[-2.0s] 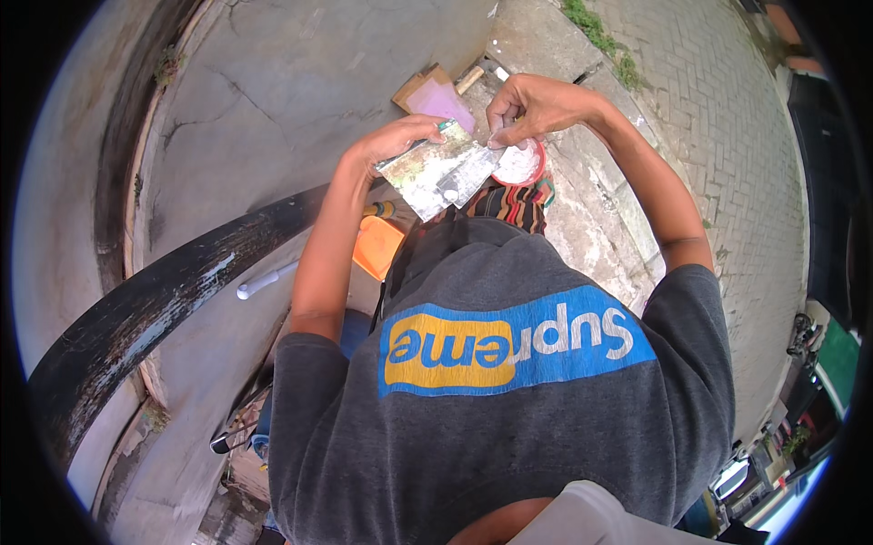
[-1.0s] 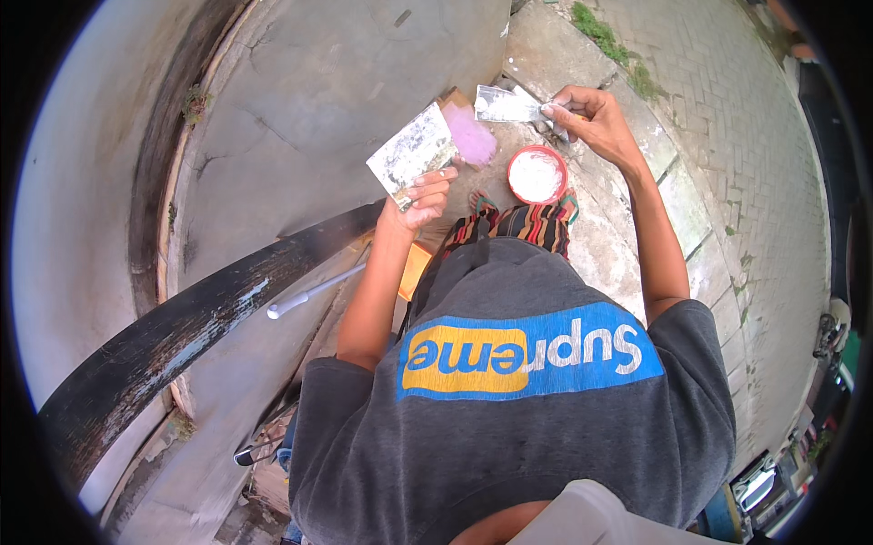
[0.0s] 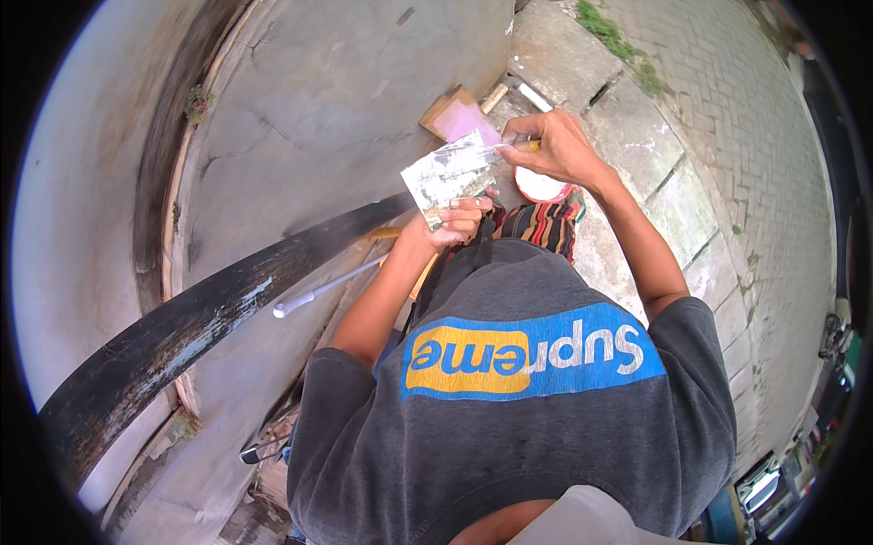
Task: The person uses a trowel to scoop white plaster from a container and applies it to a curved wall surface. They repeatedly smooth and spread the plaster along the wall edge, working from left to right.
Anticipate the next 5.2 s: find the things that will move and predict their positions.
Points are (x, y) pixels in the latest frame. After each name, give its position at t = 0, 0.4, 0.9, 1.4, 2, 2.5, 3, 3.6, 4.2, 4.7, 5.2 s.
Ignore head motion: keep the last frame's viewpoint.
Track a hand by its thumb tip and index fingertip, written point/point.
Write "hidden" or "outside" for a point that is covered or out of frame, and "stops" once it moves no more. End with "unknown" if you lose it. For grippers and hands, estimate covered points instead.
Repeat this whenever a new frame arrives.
narrow metal putty knife: (484, 151) (481, 152) (492, 159) (491, 152) (476, 153) outside outside outside outside outside outside
wide plaster-stained scraper plate: (447, 183) (445, 186) (455, 186) (459, 183) (445, 200) (376, 196) (339, 171) (305, 175) (317, 177) (344, 151) (355, 128)
left hand: (465, 175)/(489, 189) (459, 179)/(481, 192) (470, 178)/(492, 196) (477, 180)/(492, 193) (448, 173)/(461, 187) (333, 185)/(335, 175) (315, 165)/(300, 164) (284, 171)/(274, 170) (295, 168)/(281, 168) (319, 147)/(310, 142) (332, 119)/(320, 124)
right hand: (505, 149)/(513, 140) (503, 153)/(506, 142) (516, 157)/(518, 148) (512, 148)/(516, 140) (510, 141)/(501, 149) outside outside (218, 2)/outside (286, 4)/outside outside outside

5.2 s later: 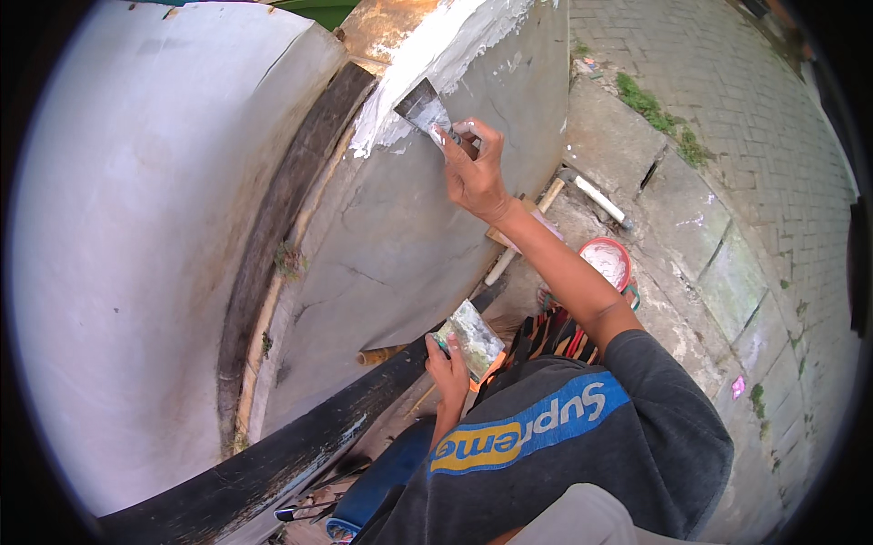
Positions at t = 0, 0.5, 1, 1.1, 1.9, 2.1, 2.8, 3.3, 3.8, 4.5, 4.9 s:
narrow metal putty knife: (441, 128) (473, 97) (449, 115) (441, 118) (450, 208) (502, 252) (412, 184) (369, 186) (378, 195) (430, 337) (475, 227)
wide plaster-stained scraper plate: (469, 341) (476, 336) (480, 332) (480, 331) (497, 362) (509, 380) (460, 374) (454, 376) (462, 383) (475, 398) (458, 392)
left hand: (452, 335)/(437, 329) (459, 332)/(442, 326) (462, 329)/(444, 321) (461, 327)/(440, 316) (479, 354)/(464, 351) (490, 367)/(472, 362) (446, 366)/(424, 361) (439, 369)/(419, 363) (447, 373)/(426, 366) (457, 391)/(434, 381) (442, 390)/(426, 384)
right hand: (453, 155)/(428, 131) (485, 131)/(462, 103) (457, 156)/(445, 119) (444, 162)/(436, 122) (454, 264)/(452, 217) (503, 309)/(507, 263) (388, 234)/(418, 183) (349, 248)/(374, 189) (353, 257)/(378, 201) (432, 376)/(434, 336) (505, 260)/(459, 263)

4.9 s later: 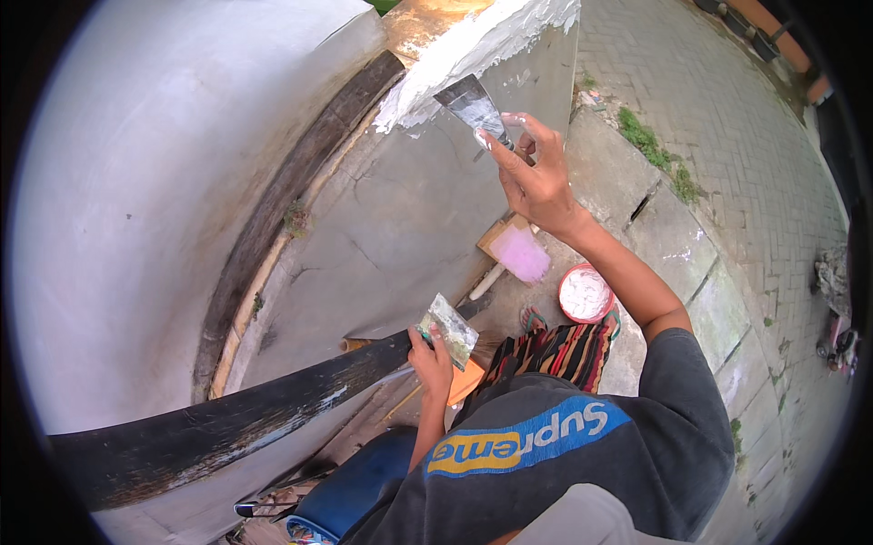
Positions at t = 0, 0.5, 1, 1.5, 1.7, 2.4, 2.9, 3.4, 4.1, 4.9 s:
narrow metal putty knife: (488, 125) (414, 123) (400, 99) (408, 81) (407, 81) (436, 48) (437, 36) (433, 29) (461, 8) (447, 12)
wide plaster-stained scraper plate: (449, 331) (436, 316) (429, 308) (430, 302) (432, 299) (441, 290) (440, 285) (436, 284) (442, 285) (444, 275)
left hand: (434, 325)/(418, 324) (422, 310)/(406, 310) (415, 304)/(402, 305) (415, 296)/(403, 298) (417, 294)/(402, 295) (426, 286)/(409, 290) (423, 277)/(413, 284) (418, 276)/(402, 278) (424, 277)/(407, 279) (425, 268)/(405, 269)
right hand: (507, 164)/(476, 140) (469, 168)/(429, 133) (459, 134)/(410, 108) (460, 117)/(424, 89) (462, 111)/(426, 84) (492, 77)/(450, 50) (497, 73)/(452, 41) (484, 65)/(444, 37) (505, 45)/(471, 18) (498, 45)/(462, 16)

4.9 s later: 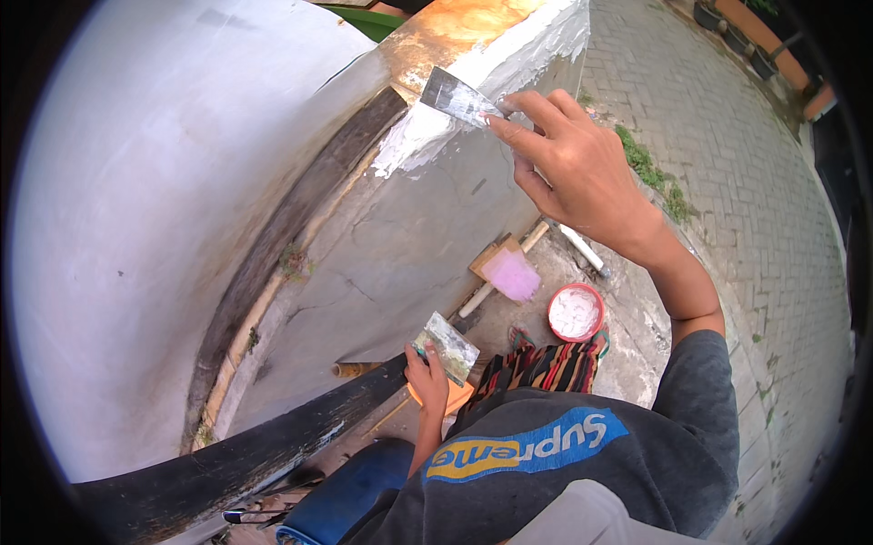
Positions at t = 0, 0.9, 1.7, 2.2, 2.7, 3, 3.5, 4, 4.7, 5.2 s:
narrow metal putty knife: (480, 112) (450, 153) (489, 96) (489, 105) (455, 111) (450, 120) (479, 92) (454, 301) (520, 259) (467, 222)
wide plaster-stained scraper plate: (447, 347) (443, 350) (444, 348) (450, 347) (441, 349) (441, 350) (440, 352) (445, 335) (421, 353) (399, 346)
left hand: (430, 343)/(409, 339) (425, 345)/(407, 340) (426, 342)/(407, 339) (434, 341)/(414, 337) (424, 343)/(405, 340) (423, 344)/(405, 340) (422, 349)/(403, 344) (421, 316)/(438, 310) (381, 346)/(392, 333) (360, 337)/(371, 326)
right hand: (534, 160)/(499, 122) (508, 192)/(473, 161) (528, 140)/(504, 111) (529, 147)/(506, 117) (508, 149)/(475, 120) (502, 157)/(473, 131) (519, 131)/(502, 106) (481, 313)/(463, 301) (523, 291)/(516, 269) (509, 230)/(483, 217)

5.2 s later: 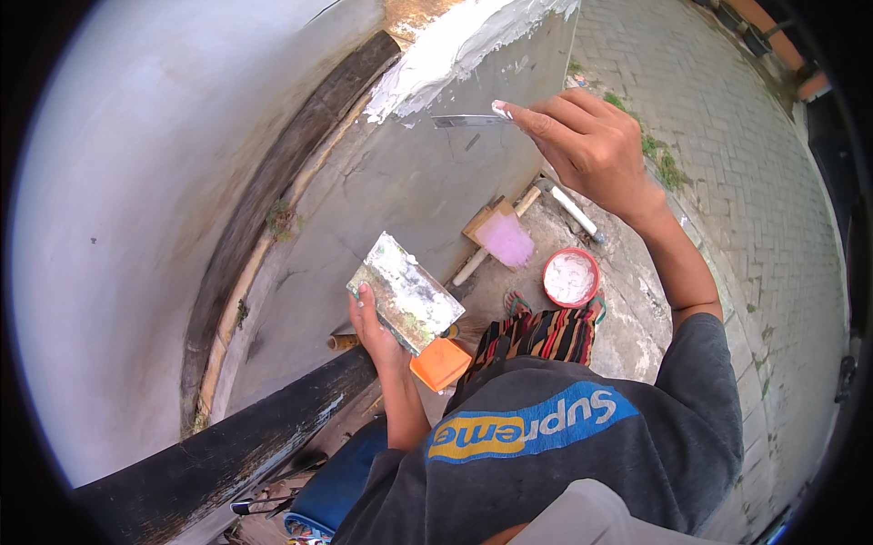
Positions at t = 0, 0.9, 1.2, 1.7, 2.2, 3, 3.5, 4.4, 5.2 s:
narrow metal putty knife: (491, 120) (480, 42) (484, 33) (496, 17) (492, 3) outside outside outside outside
wide plaster-stained scraper plate: (405, 293) (411, 246) (411, 242) (411, 236) (416, 232) (432, 191) (426, 194) (439, 207) (460, 210)
left hand: (358, 284)/(370, 271) (367, 236)/(377, 226) (367, 233)/(375, 224) (366, 227)/(377, 218) (371, 219)/(382, 211) (384, 180)/(391, 171) (379, 186)/(386, 176) (393, 199)/(395, 183) (420, 198)/(428, 189)
right hand: (539, 133)/(512, 110) (522, 45)/(504, 30) (523, 32)/(507, 20) (526, 13)/outside outside outside outside outside outside

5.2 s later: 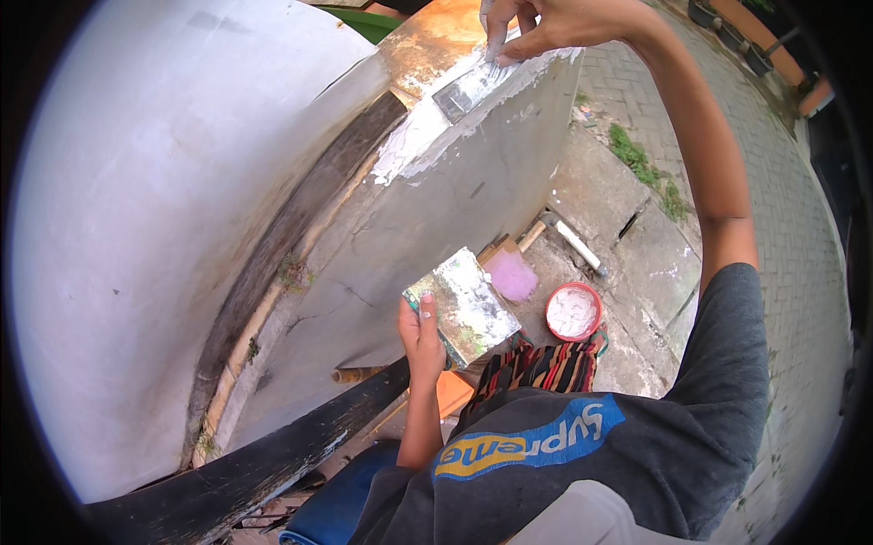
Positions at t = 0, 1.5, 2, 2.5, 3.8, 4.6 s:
narrow metal putty knife: (484, 79) (555, 280) (774, 349) hidden hidden (489, 69)
wide plaster-stained scraper plate: (461, 305) (526, 305) (749, 401) (788, 470) (764, 430) (513, 270)
left hand: (427, 295)/(434, 283) (497, 287)/(512, 284) (754, 388)/(749, 377) (802, 461)/(795, 443) (774, 416)/(758, 396) (484, 268)/(483, 254)
right hand: (515, 57)/(500, 46) (560, 289)/(555, 273) (777, 356)/(775, 344) unknown

